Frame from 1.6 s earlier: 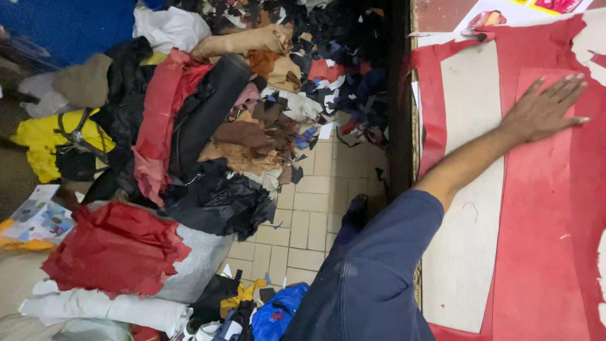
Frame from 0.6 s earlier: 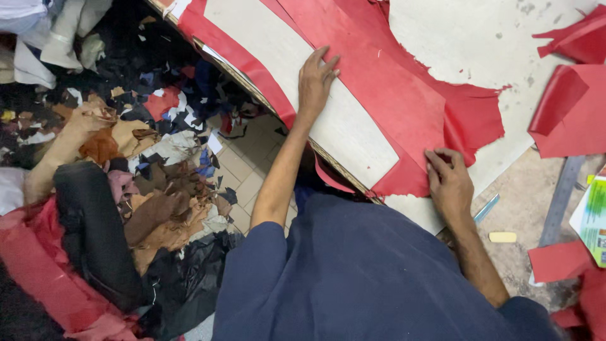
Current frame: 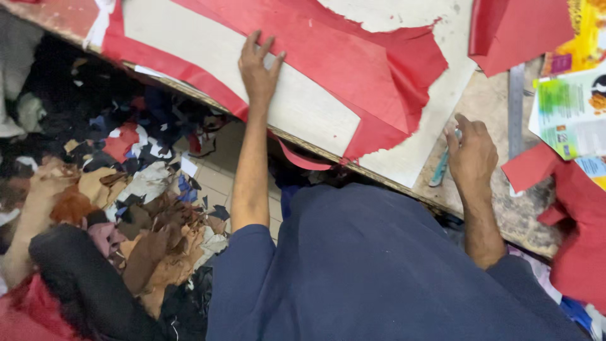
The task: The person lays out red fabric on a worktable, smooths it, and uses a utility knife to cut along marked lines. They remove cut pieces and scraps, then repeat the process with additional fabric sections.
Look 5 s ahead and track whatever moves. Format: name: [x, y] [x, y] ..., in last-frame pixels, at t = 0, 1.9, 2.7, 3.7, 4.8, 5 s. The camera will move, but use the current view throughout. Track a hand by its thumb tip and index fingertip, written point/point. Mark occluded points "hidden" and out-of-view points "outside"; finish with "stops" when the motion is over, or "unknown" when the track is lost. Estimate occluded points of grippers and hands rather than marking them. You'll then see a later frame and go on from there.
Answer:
teal utility knife: [441, 166] [308, 90] [408, 144] [444, 18] [391, 40] [393, 49]
right hand: [445, 133]/[454, 120] [337, 87]/[328, 78] [440, 148]/[420, 135] [420, 42]/[440, 30] [396, 72]/[396, 57] [397, 80]/[397, 66]

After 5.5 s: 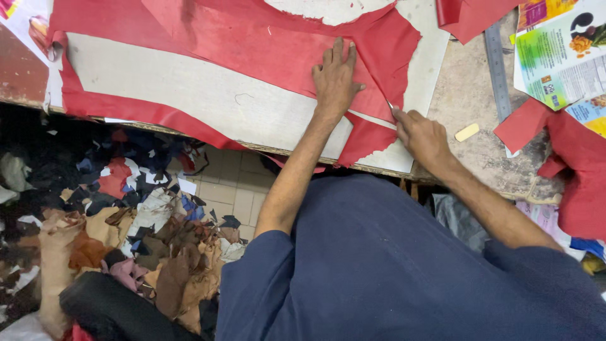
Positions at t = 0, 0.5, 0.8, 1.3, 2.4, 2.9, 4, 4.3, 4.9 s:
teal utility knife: [394, 111] [408, 110] [445, 46] [342, 82] [351, 93] [356, 95] [187, 35] [125, 18] [133, 25]
long light red pattern strip: [275, 47] [275, 47] [262, 50] [235, 36] [202, 29] [182, 19] [52, 6] stops
left hand: [362, 89]/[351, 44] [363, 87]/[351, 40] [349, 72]/[345, 32] [182, 8]/outside [145, 22]/outside [136, 20]/[139, 5] [128, 4]/outside [132, 8]/outside [140, 8]/outside
right hand: [399, 127]/[396, 112] [412, 125]/[410, 111] [434, 72]/[440, 51] [334, 89]/[346, 74] [340, 100]/[353, 85] [345, 103]/[357, 88] [192, 41]/[184, 29] [137, 24]/[122, 17] [148, 30]/[138, 25]

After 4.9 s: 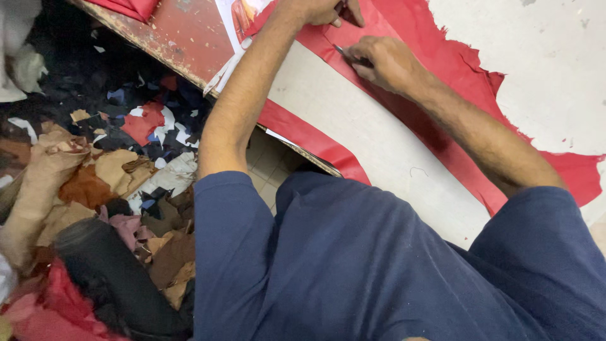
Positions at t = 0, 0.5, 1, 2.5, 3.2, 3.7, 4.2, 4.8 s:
teal utility knife: [345, 53] [438, 154] [363, 6] outside [426, 77] [496, 141] [580, 176] [523, 194]
long light red pattern strip: [437, 128] [437, 128] [437, 128] [437, 128] [437, 128] [437, 128] [437, 128] [504, 168]
left hand: [344, 28]/[365, 20] [344, 19]/[360, 19] [375, 54]/[360, 26] [372, 60]/[361, 7] [362, 63]/outside [363, 61]/outside [365, 53]/outside [351, 21]/[337, 0]
right hand: [358, 67]/[349, 55] [447, 165]/[439, 151] [387, 9]/outside [378, 3]/outside [430, 90]/[430, 76] [499, 155]/[500, 140] [570, 193]/[574, 186] [507, 196]/[518, 200]

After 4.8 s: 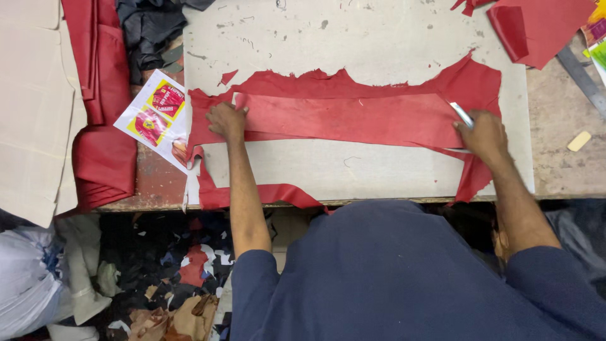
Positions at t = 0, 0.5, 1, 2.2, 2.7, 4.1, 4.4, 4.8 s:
teal utility knife: [462, 115] [349, 104] [381, 143] [534, 163] [558, 115] stops
long light red pattern strip: [350, 118] [309, 121] [292, 116] outside hidden hidden hidden hidden
left hand: [247, 108]/[230, 105] [250, 103]/[240, 95] [257, 106]/[256, 96] outside [232, 184]/[207, 201] [210, 128]/[173, 116] [225, 126]/[209, 110] [195, 120]/[190, 112]
right hand: [455, 125]/[468, 121] [350, 118]/[352, 102] [369, 149]/[372, 146] [522, 169]/[521, 163] [495, 133]/[498, 117] [464, 105]/[469, 85] [401, 100]/[417, 82] [391, 103]/[401, 87]

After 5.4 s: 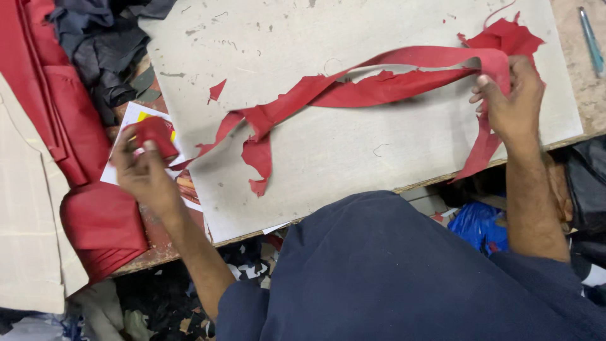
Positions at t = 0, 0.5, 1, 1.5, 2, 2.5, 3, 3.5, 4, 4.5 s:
large ragged red leather sheet: [369, 91] [366, 127] [373, 148] [449, 243] [445, 265] [478, 291] [478, 291] [478, 291] [478, 291] hidden
left hand: [149, 143]/[132, 129] [405, 192]/[418, 183] [408, 188]/[413, 177] [450, 285]/[473, 272] [432, 287]/[461, 273] [457, 259]/[469, 245] [430, 208]/[441, 196] [382, 275]/[388, 284] outside outside
right hand: [481, 77]/[489, 68] [406, 188]/[397, 179] [384, 234]/[391, 177] [459, 252]/[450, 229] [457, 290]/[457, 269] outside [370, 340]/[379, 331] [373, 338]/[376, 331] [464, 246]/[473, 236] [539, 129]/[541, 112]

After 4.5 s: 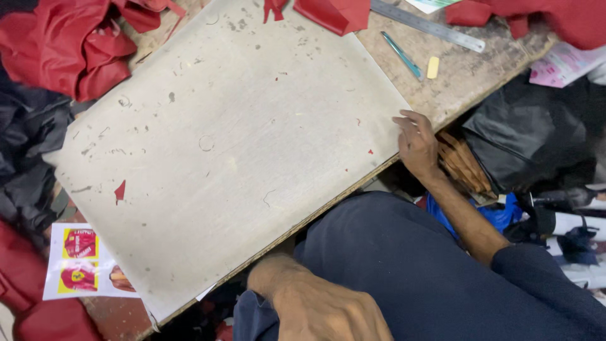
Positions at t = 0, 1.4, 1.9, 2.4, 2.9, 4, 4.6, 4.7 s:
steel ruler: [407, 19] [407, 19] [390, 27] outside [382, 2] hidden hidden hidden
triangular red leather piece: [275, 9] [265, 47] [271, 63] [260, 88] [269, 135] [221, 178] [217, 169] [220, 167]
left hand: outside [260, 152]/[245, 147] [282, 136]/[258, 127] [211, 138]/[209, 135] [232, 192]/[210, 192] unknown
right hand: [402, 133]/[395, 120] [275, 128]/[262, 108] [354, 35]/[350, 13] outside [394, 43]/[389, 27] [270, 117]/[267, 108] [288, 121]/[287, 112] [295, 114]/[294, 103]

